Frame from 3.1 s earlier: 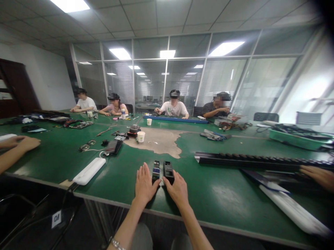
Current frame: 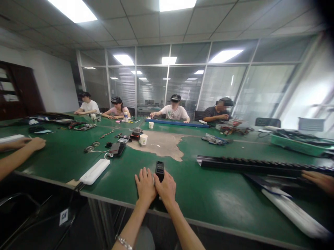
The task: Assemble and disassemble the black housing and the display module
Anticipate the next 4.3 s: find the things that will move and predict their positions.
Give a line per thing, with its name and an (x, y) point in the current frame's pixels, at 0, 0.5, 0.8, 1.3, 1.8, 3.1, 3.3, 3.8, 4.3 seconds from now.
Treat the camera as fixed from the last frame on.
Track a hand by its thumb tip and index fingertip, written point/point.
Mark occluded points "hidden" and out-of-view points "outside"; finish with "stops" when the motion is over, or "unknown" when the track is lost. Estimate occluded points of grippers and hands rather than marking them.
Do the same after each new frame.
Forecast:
black housing: (160, 171) (173, 172) (174, 174) (174, 174) (174, 174) (162, 166) (161, 165) (160, 170) (159, 170)
left hand: (152, 179)/(149, 170) (163, 183)/(148, 169) (164, 183)/(148, 168) (163, 180)/(147, 168) (165, 182)/(148, 166) (157, 181)/(145, 164) (157, 182)/(146, 164) (151, 176)/(146, 163) (150, 176)/(146, 163)
right hand: (157, 174)/(161, 173) (171, 175)/(176, 171) (172, 177)/(176, 173) (170, 178)/(183, 171) (171, 179)/(181, 172) (159, 168)/(163, 168) (158, 168)/(163, 167) (155, 173)/(164, 165) (156, 174)/(163, 168)

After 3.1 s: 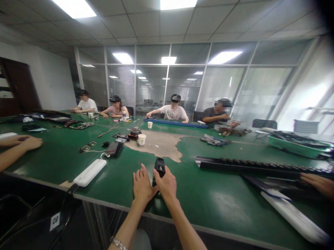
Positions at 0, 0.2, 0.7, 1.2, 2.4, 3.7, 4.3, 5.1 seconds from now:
black housing: (160, 167) (159, 167) (157, 171) (157, 171) (172, 175) (172, 175) (171, 175) (157, 168)
left hand: (155, 183)/(143, 165) (154, 184)/(143, 165) (149, 178)/(143, 164) (147, 177)/(143, 164) (160, 184)/(141, 165) (160, 184)/(146, 169) (158, 185)/(144, 168) (153, 184)/(142, 167)
right hand: (157, 170)/(161, 169) (156, 169)/(161, 169) (153, 174)/(163, 167) (153, 176)/(161, 170) (169, 178)/(175, 173) (169, 181)/(179, 174) (170, 178)/(175, 172) (154, 171)/(161, 165)

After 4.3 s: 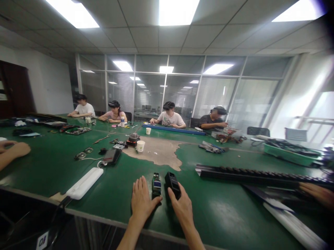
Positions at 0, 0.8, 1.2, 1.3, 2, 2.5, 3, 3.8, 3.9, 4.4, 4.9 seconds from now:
black housing: (173, 185) (158, 177) (156, 182) (157, 182) (157, 183) (168, 177) (173, 184) stops
left hand: (159, 196)/(144, 177) (154, 195)/(142, 177) (149, 189)/(142, 176) (148, 190)/(142, 175) (149, 190)/(142, 175) (158, 195)/(142, 174) (160, 195)/(146, 180) (158, 192)/(152, 183) (158, 192)/(153, 184) (154, 192)/(152, 190) (159, 193)/(150, 186)
right hand: (172, 188)/(176, 182) (155, 181)/(162, 174) (155, 186)/(163, 179) (154, 187)/(163, 178) (156, 188)/(158, 179) (167, 183)/(171, 174) (171, 189)/(177, 181) (170, 191)/(179, 180) (170, 191)/(179, 181) (169, 192)/(177, 181) (169, 192)/(176, 182)

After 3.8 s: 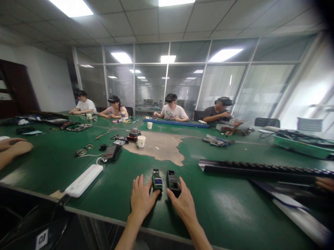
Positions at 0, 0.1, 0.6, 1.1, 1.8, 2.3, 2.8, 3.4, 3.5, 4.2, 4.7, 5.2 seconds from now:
black housing: (173, 183) (173, 182) (173, 183) (172, 183) (172, 182) (171, 181) (172, 181) (159, 178) (158, 178) (157, 182) (157, 182) (170, 182)
left hand: (158, 190)/(152, 180) (158, 190)/(153, 181) (154, 190)/(152, 187) (159, 191)/(149, 183) (165, 189)/(154, 180) (162, 196)/(152, 182) (147, 190)/(147, 177) (149, 189)/(147, 179) stops
right hand: (170, 189)/(181, 177) (170, 189)/(181, 177) (170, 189)/(179, 178) (170, 189)/(177, 179) (170, 189)/(177, 179) (168, 188)/(176, 179) (172, 186)/(175, 178) (157, 185)/(161, 175) (155, 184)/(160, 175) (153, 190)/(164, 179) (153, 187)/(157, 179) (167, 186)/(172, 178)

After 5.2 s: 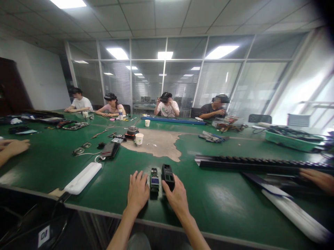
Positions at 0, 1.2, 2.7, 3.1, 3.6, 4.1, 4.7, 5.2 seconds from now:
black housing: (168, 176) (169, 179) (155, 175) (154, 178) (155, 178) (156, 177) (174, 178) (174, 181)
right hand: (165, 181)/(170, 173) (166, 186)/(177, 174) (152, 181)/(160, 171) (151, 184)/(159, 173) (151, 186)/(156, 174) (153, 183)/(158, 172) (171, 182)/(175, 173) (170, 187)/(181, 175)

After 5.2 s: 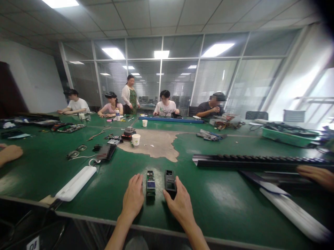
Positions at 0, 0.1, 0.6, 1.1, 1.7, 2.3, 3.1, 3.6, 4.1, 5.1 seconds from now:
black housing: (170, 183) (170, 183) (169, 183) (168, 183) (155, 177) (151, 180) (151, 179) (167, 180) (167, 182) (166, 182)
right hand: (167, 190)/(177, 177) (166, 190)/(178, 177) (166, 191)/(173, 179) (165, 191)/(173, 180) (153, 181)/(156, 174) (147, 187)/(157, 175) (148, 183)/(154, 173) (163, 185)/(172, 175) (164, 189)/(173, 178) (163, 187)/(169, 176)

